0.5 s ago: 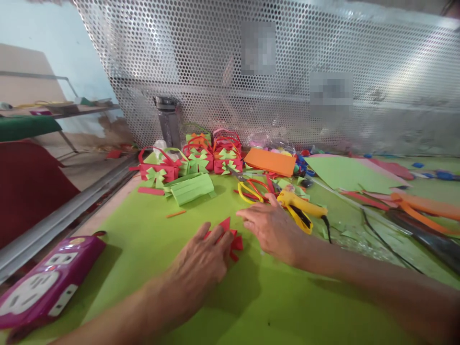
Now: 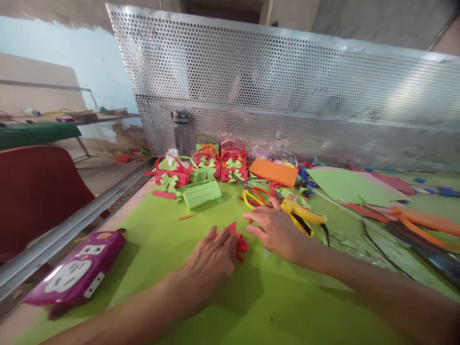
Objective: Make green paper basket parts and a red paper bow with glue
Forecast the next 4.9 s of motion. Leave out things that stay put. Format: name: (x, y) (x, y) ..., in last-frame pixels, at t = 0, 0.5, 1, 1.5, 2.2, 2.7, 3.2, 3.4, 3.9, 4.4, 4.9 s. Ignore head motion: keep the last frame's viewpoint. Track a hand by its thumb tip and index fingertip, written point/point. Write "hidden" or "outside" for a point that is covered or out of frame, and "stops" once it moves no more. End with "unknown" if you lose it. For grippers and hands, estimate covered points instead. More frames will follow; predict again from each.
yellow hot glue gun: (299, 211) (299, 211) (299, 211) (299, 211) (289, 211) (294, 210) (298, 209) (306, 193) (285, 237) (275, 241) (276, 242)
left hand: (233, 258)/(230, 254) (230, 255)/(231, 249) (227, 255)/(231, 249) (214, 249)/(218, 249) (210, 249)/(228, 241) (209, 252)/(219, 254) (214, 264)/(220, 267) (217, 271)/(220, 272) (233, 282)/(228, 265) stops
right hand: (247, 227)/(244, 227) (240, 233)/(238, 238) (247, 242)/(242, 246) (242, 242)/(239, 244) (274, 212)/(272, 211) unknown

